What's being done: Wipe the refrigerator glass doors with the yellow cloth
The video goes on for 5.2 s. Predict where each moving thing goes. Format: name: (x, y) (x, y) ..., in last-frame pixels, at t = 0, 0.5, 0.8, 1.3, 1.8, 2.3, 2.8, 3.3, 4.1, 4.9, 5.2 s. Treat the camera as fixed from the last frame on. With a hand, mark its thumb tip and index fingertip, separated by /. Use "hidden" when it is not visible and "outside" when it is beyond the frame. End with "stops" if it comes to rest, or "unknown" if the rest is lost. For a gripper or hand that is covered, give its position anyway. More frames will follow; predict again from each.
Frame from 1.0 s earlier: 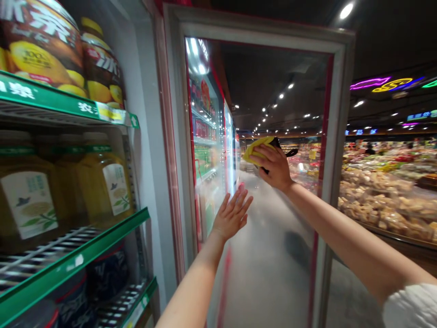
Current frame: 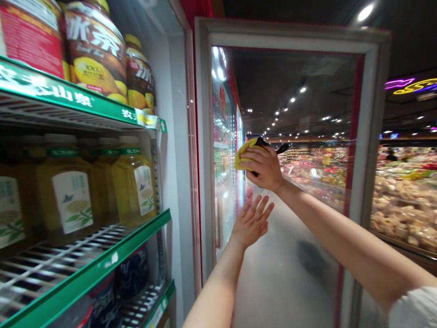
yellow cloth with black trim: (251, 155) (243, 145) (232, 146) (230, 175) (232, 161) (235, 148) (256, 146) (286, 149) (307, 155) (339, 130) (336, 151)
glass refrigerator door: (279, 210) (279, 207) (280, 203) (282, 201) (278, 206) (276, 207) (277, 199) (279, 195) (275, 198) (276, 186) (276, 184)
left hand: (265, 221)/(273, 205) (264, 221)/(273, 205) (264, 222)/(271, 208) (265, 223)/(271, 210) (265, 221)/(270, 208) (264, 218)/(269, 206) (264, 215)/(273, 202) (265, 214)/(275, 200) (265, 213)/(276, 198) (267, 212)/(275, 197) (269, 211)/(277, 197)
right hand: (244, 167)/(237, 165) (236, 159)/(227, 155) (222, 159)/(211, 152) (226, 187)/(217, 188) (225, 174)/(215, 172) (230, 163)/(219, 154) (248, 160)/(236, 150) (279, 162)/(269, 150) (296, 161)/(292, 147) (325, 137)/(326, 121) (323, 157)/(324, 141)

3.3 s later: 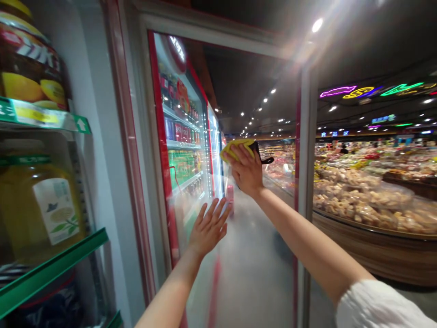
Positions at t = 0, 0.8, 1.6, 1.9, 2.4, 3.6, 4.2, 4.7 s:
yellow cloth with black trim: (241, 152) (263, 157) (289, 132) (289, 152) (296, 183) (277, 173) (251, 190) (237, 198)
glass refrigerator door: (238, 200) (234, 203) (236, 191) (234, 189) (241, 181) (241, 184) (242, 189) (240, 192)
left hand: (225, 222)/(232, 206) (225, 220)/(233, 204) (227, 219)/(233, 203) (228, 218)/(234, 203) (229, 218)/(235, 203) (227, 219)/(235, 203) (227, 222)/(234, 206) (197, 248)/(203, 227)
right hand: (235, 166)/(224, 154) (253, 164)/(249, 150) (279, 139)/(278, 124) (279, 158)/(278, 142) (287, 189)/(286, 174) (265, 181)/(262, 169) (241, 201)/(233, 190) (227, 205)/(219, 194)

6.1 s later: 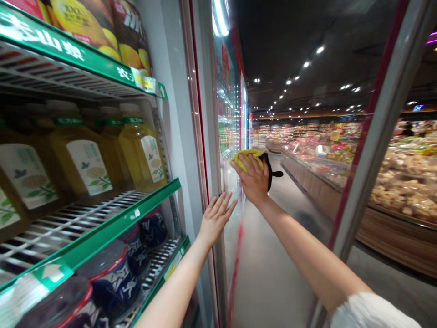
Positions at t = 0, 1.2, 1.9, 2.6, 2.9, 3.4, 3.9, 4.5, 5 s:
yellow cloth with black trim: (252, 165) (281, 180) (264, 186) (246, 201) (243, 214) (244, 213) (244, 209) (264, 205) (290, 206)
glass refrigerator door: (280, 169) (285, 166) (285, 165) (289, 165) (289, 164) (291, 167) (294, 163) (292, 162) (291, 157)
left hand: (224, 214)/(236, 200) (224, 213)/(237, 200) (226, 192)/(234, 172) (228, 184)/(243, 161) (229, 183)/(243, 161) (229, 183)/(242, 161) (229, 184)/(242, 161) (231, 193)/(244, 177) (236, 217)/(246, 191)
right hand: (242, 173)/(232, 163) (269, 188)/(260, 181) (256, 194)/(247, 183) (237, 211)/(226, 205) (234, 222)/(223, 216) (234, 220)/(224, 213) (236, 219)/(225, 212) (255, 212)/(244, 202) (277, 215)/(271, 201)

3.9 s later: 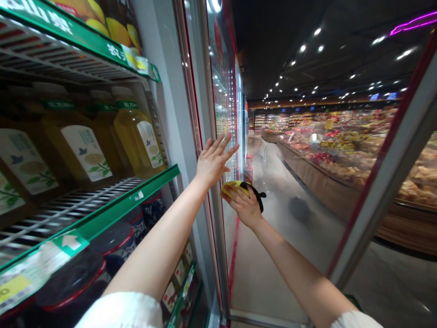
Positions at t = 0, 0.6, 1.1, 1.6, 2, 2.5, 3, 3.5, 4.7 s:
yellow cloth with black trim: (240, 192) (259, 188) (283, 187) (282, 185) (281, 189) (296, 185) (301, 183) (321, 181) (342, 178)
glass refrigerator door: (287, 146) (286, 145) (284, 142) (287, 141) (283, 142) (286, 138) (283, 135) (283, 137) (287, 140)
left hand: (225, 168)/(238, 146) (228, 177)/(240, 161) (234, 200)/(242, 175) (234, 199)/(242, 174) (234, 197)/(244, 172) (233, 192)/(245, 172) (262, 202)/(277, 181) stops
right hand: (233, 202)/(223, 195) (251, 194)/(241, 185) (272, 196)/(266, 183) (271, 193)/(263, 182) (272, 198)/(262, 187) (288, 195)/(279, 183) (294, 191)/(286, 179) (310, 190)/(304, 179) (329, 182)/(333, 165)

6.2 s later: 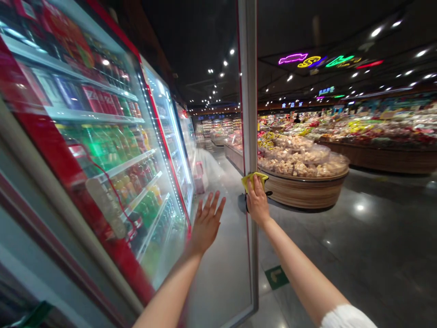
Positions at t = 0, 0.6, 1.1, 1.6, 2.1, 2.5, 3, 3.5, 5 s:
yellow cloth with black trim: (254, 183) (257, 159) (255, 194) (253, 156) (253, 198) (252, 147) (258, 174) (257, 202) (239, 209)
glass refrigerator door: (188, 169) (197, 165) (197, 160) (194, 164) (195, 162) (190, 166) (197, 167) (200, 164) (199, 155)
left hand: (219, 221)/(225, 200) (238, 195)/(245, 175) (233, 213)/(243, 195) (234, 205)/(242, 187) (232, 214)/(240, 195) (231, 209)/(241, 191) (237, 211)/(246, 193) (232, 226)/(240, 207) (204, 251)/(213, 230)
right hand: (250, 195)/(247, 180) (254, 167)/(257, 153) (255, 201)/(254, 190) (252, 165)/(254, 148) (255, 206)/(252, 193) (252, 151)/(254, 135) (255, 177)/(261, 163) (255, 206)/(260, 194) (231, 220)/(234, 206)

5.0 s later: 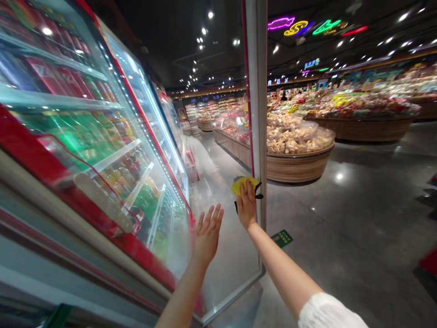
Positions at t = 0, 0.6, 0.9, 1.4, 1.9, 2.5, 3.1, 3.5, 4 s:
yellow cloth with black trim: (246, 188) (235, 208) (222, 204) (222, 210) (212, 220) (213, 222) (211, 227) (197, 245) (188, 258)
glass refrigerator door: (197, 137) (194, 147) (189, 149) (184, 156) (186, 158) (200, 200) (210, 227) (212, 232) (216, 238)
left hand: (217, 230)/(224, 210) (207, 248)/(209, 226) (199, 252)/(202, 231) (195, 258)/(199, 239) (193, 262)/(197, 246) (198, 259)/(199, 252) (190, 267)/(188, 261) (190, 272)/(186, 265) (193, 281)/(187, 274)
right hand: (238, 198)/(241, 185) (232, 216)/(224, 207) (219, 213)/(212, 202) (219, 219)/(211, 211) (206, 230)/(193, 230) (206, 233)/(199, 230) (208, 235)/(195, 234) (193, 254)/(181, 256) (183, 268)/(171, 269)

